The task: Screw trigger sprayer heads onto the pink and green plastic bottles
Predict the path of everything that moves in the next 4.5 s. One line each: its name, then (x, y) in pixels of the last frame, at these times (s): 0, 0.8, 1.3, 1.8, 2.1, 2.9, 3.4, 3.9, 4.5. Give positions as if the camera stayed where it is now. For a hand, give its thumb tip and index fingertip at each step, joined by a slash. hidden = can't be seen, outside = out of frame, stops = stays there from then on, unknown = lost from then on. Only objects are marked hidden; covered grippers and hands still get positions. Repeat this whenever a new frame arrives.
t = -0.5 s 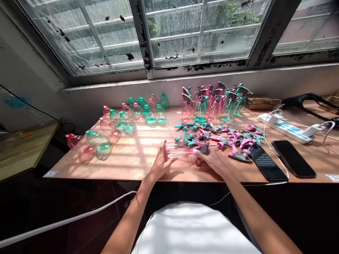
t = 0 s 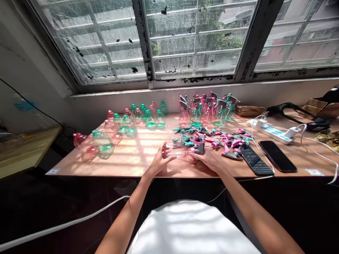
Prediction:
pink and grey trigger sprayer head: (198, 149) (202, 152) stops
left hand: (173, 153)/(172, 145) (177, 158)/(170, 143) stops

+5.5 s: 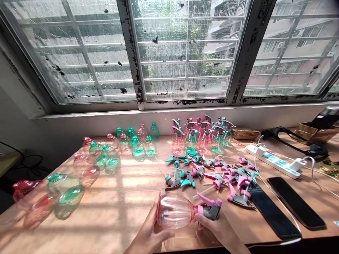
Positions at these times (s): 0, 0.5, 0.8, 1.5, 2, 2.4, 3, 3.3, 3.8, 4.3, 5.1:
left hand: (171, 231)/(161, 191) (170, 230)/(161, 192) (169, 228)/(160, 193) (167, 227)/(158, 192) (170, 229)/(161, 191) (172, 227)/(160, 187) (170, 225)/(161, 188) (170, 225)/(160, 187) (169, 224)/(160, 188) (166, 220)/(161, 189) (168, 226)/(157, 187)
right hand: (195, 213)/(196, 208) (195, 213)/(196, 209) (196, 211)/(196, 209) (196, 213)/(198, 213) (196, 217)/(194, 212) (195, 216)/(195, 222) (195, 217)/(195, 224) (196, 216)/(195, 218) (194, 220)/(191, 209) (193, 220)/(188, 198) (194, 218)/(188, 206)

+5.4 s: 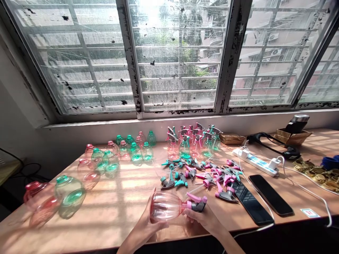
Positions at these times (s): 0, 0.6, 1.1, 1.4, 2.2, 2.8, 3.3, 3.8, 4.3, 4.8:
right hand: (185, 210)/(181, 197) (184, 209)/(180, 199) (184, 212)/(181, 199) (184, 211)/(181, 204) (185, 211)/(181, 197) (185, 209)/(181, 195) (185, 208)/(184, 213) (185, 208)/(183, 208) (185, 208)/(184, 213) (186, 207)/(182, 205)

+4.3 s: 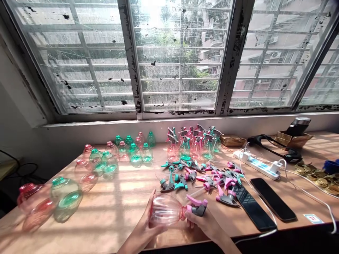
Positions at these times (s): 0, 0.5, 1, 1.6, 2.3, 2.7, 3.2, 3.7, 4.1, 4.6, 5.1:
right hand: (186, 213)/(184, 217) (186, 211)/(182, 209) (185, 213)/(183, 213) (185, 213)/(181, 201) (185, 214)/(184, 211) (183, 217)/(185, 213) stops

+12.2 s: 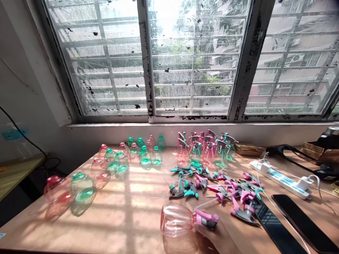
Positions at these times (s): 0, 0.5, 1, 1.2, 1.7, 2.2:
translucent pink plastic bottle: (177, 220) (180, 217) (182, 215) (181, 209) (180, 215) (183, 217)
pink and grey trigger sprayer head: (207, 220) (208, 219) (210, 218) (213, 219) (211, 220) (216, 213)

